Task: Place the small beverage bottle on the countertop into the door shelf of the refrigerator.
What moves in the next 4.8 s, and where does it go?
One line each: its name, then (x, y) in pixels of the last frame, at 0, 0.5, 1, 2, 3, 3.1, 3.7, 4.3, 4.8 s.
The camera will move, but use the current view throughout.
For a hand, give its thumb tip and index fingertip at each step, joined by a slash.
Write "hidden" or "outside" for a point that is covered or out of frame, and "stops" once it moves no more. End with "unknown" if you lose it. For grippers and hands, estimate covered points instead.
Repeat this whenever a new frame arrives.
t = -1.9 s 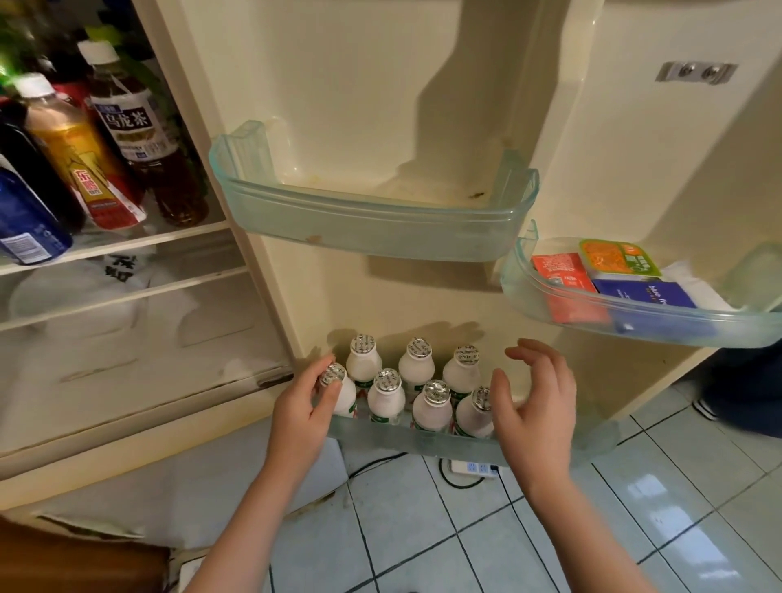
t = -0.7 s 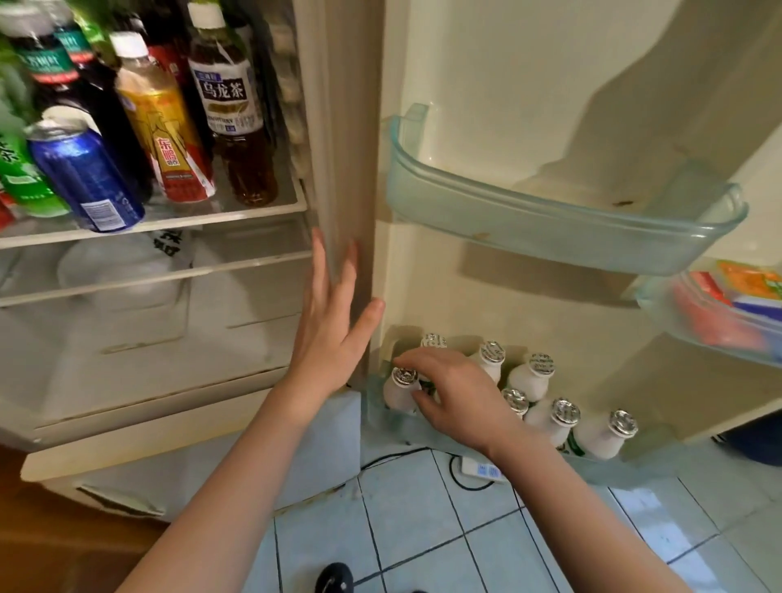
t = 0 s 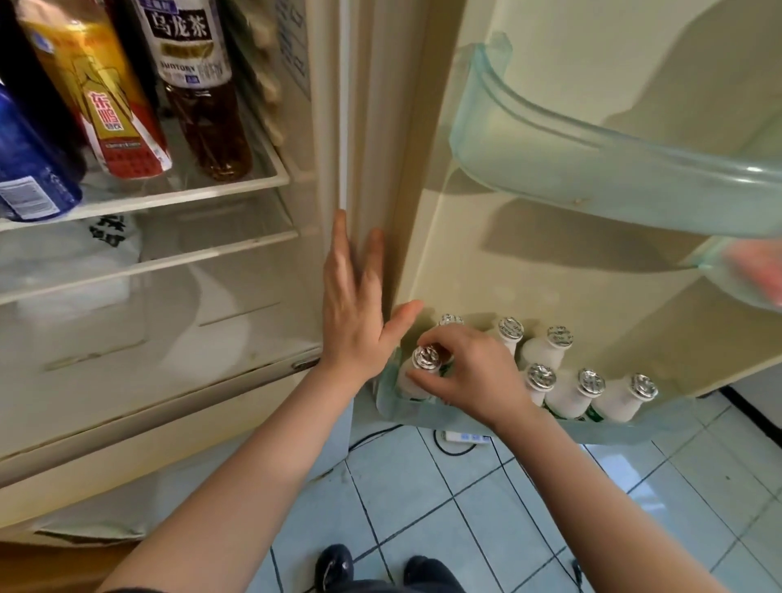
small white foil-capped bottle: (446, 323) (446, 323) (446, 323) (441, 341) (424, 337) stops
right hand: (410, 367)/(418, 346) (408, 372)/(424, 353) (406, 372)/(428, 356) (451, 332)/(444, 300) (415, 327)/(424, 312) (417, 327)/(426, 313) (488, 347)/(495, 336) (468, 359)/(476, 347) (460, 368)/(454, 342)

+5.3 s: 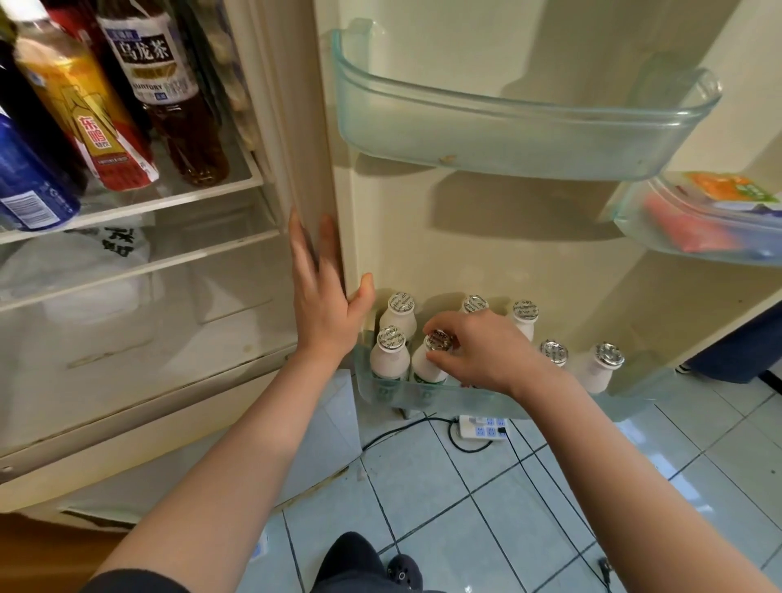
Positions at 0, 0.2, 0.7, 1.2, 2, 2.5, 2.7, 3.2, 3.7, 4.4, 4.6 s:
small white foil-capped bottle: (473, 307) (473, 307) (467, 321) (460, 319) (433, 317) stops
small white foil-capped bottle: (490, 361) (490, 361) (490, 361) (490, 361) (490, 361) (490, 361) (490, 361) (491, 360) (474, 360) stops
right hand: (424, 346)/(418, 319) (425, 336)/(423, 305) (467, 304)/(470, 278) (455, 296)/(466, 284) (420, 299)/(449, 294) (443, 294)/(461, 290) (476, 310)/(485, 298) (481, 335)/(488, 324) (462, 342)/(470, 331) (463, 347)/(466, 329) (493, 308)/(495, 300)

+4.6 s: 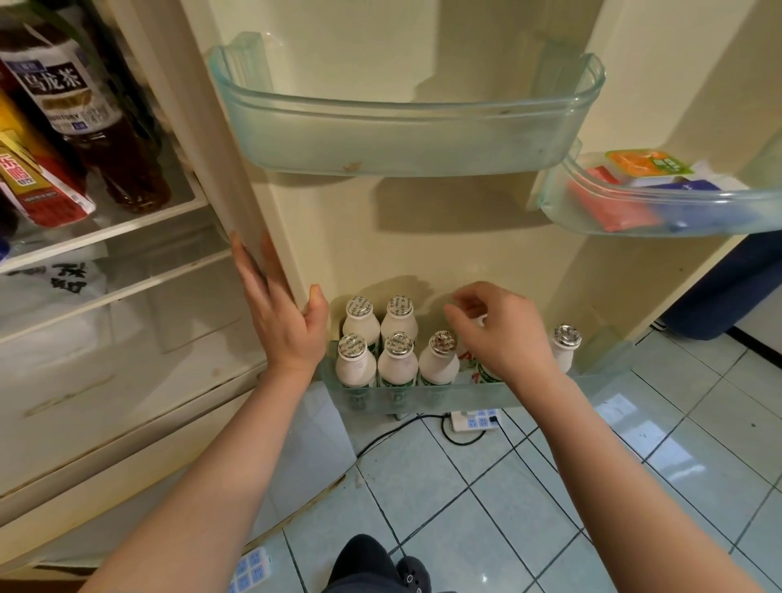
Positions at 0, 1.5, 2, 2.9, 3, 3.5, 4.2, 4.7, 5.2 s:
small white foil-capped bottle: (487, 370) (487, 370) (487, 370) (479, 356) stops
small white foil-capped bottle: (561, 347) (561, 347) (561, 347) (561, 347) (561, 347) (561, 347) (545, 357) (524, 338) (514, 324)
right hand: (447, 305)/(450, 296) (424, 313)/(432, 292) (454, 299)/(464, 281) (471, 344)/(481, 329) (470, 346)/(478, 329) (474, 353)/(477, 331) (547, 331)/(562, 311) (518, 319)/(528, 308) (510, 299)/(526, 307)

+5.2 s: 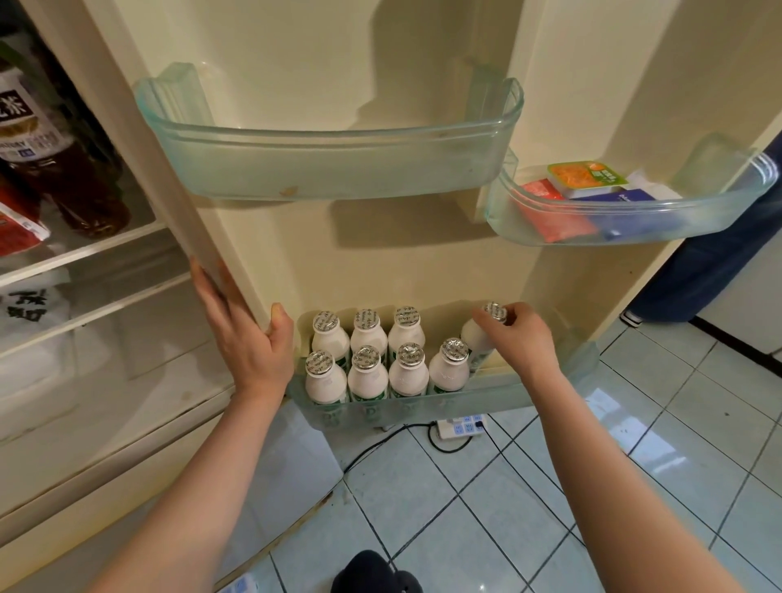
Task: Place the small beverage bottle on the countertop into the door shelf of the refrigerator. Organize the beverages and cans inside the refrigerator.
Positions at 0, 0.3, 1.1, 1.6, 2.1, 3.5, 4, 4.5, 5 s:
small white foil-capped bottle: (481, 331) (459, 326) (442, 329) (442, 328) hidden hidden hidden hidden hidden
left hand: (273, 301)/(227, 264) (273, 300)/(226, 266) (274, 300)/(226, 265) (274, 302)/(226, 262) (207, 319)/(208, 289) outside outside outside outside
right hand: (475, 307)/(493, 314) (449, 312)/(461, 306) (435, 322)/(438, 311) (444, 310)/(442, 305) (411, 326)/(400, 319) outside outside outside outside

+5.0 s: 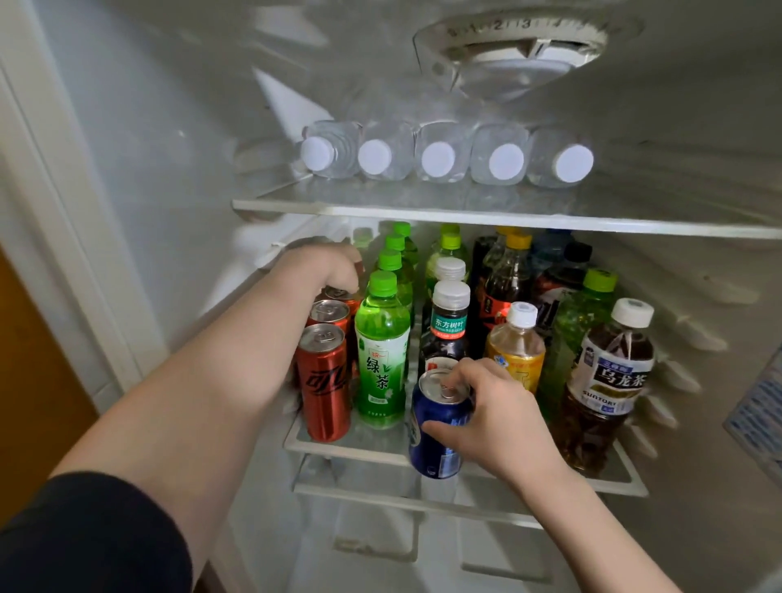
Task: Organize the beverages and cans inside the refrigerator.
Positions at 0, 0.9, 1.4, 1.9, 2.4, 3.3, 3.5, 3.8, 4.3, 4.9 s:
red cola can: (343, 304) (347, 291) (348, 291) (349, 292) (349, 292) (360, 286) stops
red cola can: (332, 324) (332, 324) (332, 324) (332, 324) (332, 324) (332, 324) (332, 324) (329, 321) (341, 314) (342, 311)
left hand: (348, 292)/(351, 281) (368, 286)/(359, 270) (348, 295)/(351, 276) (349, 269)/(347, 265) (340, 260)/(343, 262) (341, 277)/(343, 261) (346, 303)/(336, 282) (341, 325)/(331, 302) (340, 283)/(345, 268) (339, 277)/(340, 269)

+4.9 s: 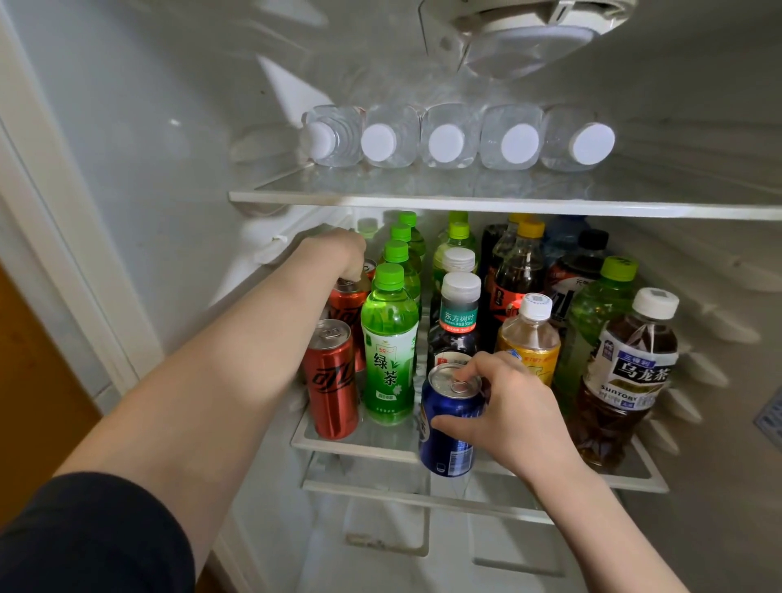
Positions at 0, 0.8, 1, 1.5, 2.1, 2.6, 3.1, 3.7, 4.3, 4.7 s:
red cola can: (331, 380) (331, 380) (331, 380) (331, 380) (331, 380) (331, 380) (331, 380) (332, 382) (341, 355) (341, 346)
left hand: (344, 270)/(345, 262) (359, 272)/(359, 257) (356, 270)/(358, 257) (359, 259)/(363, 246) (345, 289)/(356, 268) (347, 280)/(347, 268) (346, 268)/(345, 262) (346, 352)/(332, 335) (347, 325)/(341, 300) (339, 320)/(349, 282)

